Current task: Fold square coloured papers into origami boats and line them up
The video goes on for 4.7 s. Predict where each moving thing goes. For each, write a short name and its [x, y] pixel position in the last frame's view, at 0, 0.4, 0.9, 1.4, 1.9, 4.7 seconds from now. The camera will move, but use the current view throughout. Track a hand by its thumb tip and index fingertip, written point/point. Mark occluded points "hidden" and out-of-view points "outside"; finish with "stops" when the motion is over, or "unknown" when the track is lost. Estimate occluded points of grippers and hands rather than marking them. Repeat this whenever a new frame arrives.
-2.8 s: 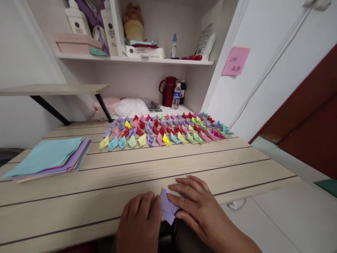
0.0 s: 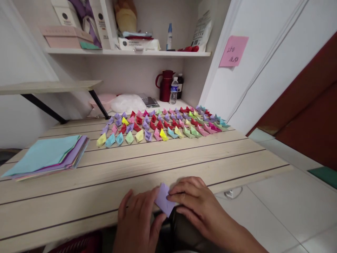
folded lavender origami paper: [165, 200] [168, 199] [167, 198] [167, 199] [167, 198] [176, 223]
left hand: [156, 211]/[161, 193] [158, 205]/[162, 199] [162, 201]/[162, 197] [157, 192]/[157, 197] [155, 190]/[155, 185] unknown
right hand: [177, 206]/[165, 198] [174, 204]/[167, 196] [175, 193]/[170, 196] [172, 187]/[174, 190] [170, 186]/[174, 187] [181, 223]/[180, 219]

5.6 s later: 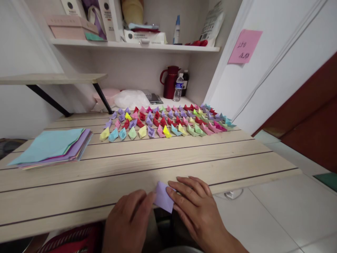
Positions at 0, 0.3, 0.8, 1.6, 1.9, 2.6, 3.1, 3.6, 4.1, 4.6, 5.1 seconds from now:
folded lavender origami paper: [164, 197] [164, 198] [164, 194] [164, 194] [164, 194] [161, 192] [162, 193] [162, 194] [162, 194] [160, 194] [157, 188]
left hand: [147, 202]/[156, 191] [154, 208]/[164, 196] [156, 205]/[161, 201] [153, 197]/[155, 200] [153, 196]/[155, 198] [155, 201]/[156, 199] [151, 200]/[157, 202] [156, 196]/[156, 200] [152, 195]/[156, 197] [149, 195]/[154, 195] [144, 217]/[162, 194]
right hand: [177, 201]/[166, 192] [179, 202]/[167, 193] [175, 199]/[170, 199] [170, 188]/[171, 194] [172, 190]/[173, 196] [169, 190]/[169, 194] [167, 187]/[170, 192] [165, 187]/[171, 194] [164, 188]/[171, 193] [163, 188]/[170, 193] [165, 183]/[170, 191]

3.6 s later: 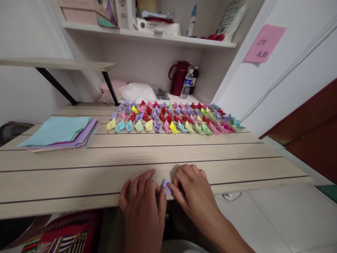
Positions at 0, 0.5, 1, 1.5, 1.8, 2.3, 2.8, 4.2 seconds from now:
folded lavender origami paper: [166, 188] [166, 188] [164, 187] [162, 182] [167, 182] [166, 181] [166, 180] [166, 190]
left hand: [160, 188]/[160, 193] [156, 187]/[160, 190] [153, 187]/[158, 188] [148, 208]/[167, 187] [144, 210]/[164, 184] [144, 209]/[163, 183] [147, 209]/[163, 183] [148, 210]/[158, 196]
right hand: [170, 182]/[175, 188] [168, 182]/[175, 188] [167, 182]/[174, 187] [169, 178]/[174, 185] [177, 175]/[178, 183] [183, 208]/[170, 189] [178, 197]/[164, 181] [179, 201]/[173, 198]

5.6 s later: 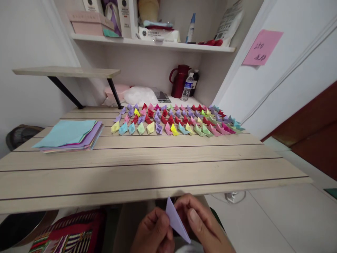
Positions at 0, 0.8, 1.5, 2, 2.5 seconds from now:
folded lavender origami paper: [176, 220] [177, 236] [178, 229] [183, 224] [183, 222]
left hand: [165, 215]/[166, 238] [172, 223]/[180, 236] [169, 222]/[169, 241] [174, 228]/[175, 218] unknown
right hand: [185, 212]/[175, 218] [185, 227]/[167, 222] [174, 232]/[165, 218] [183, 226]/[187, 229] [188, 224]/[188, 224]

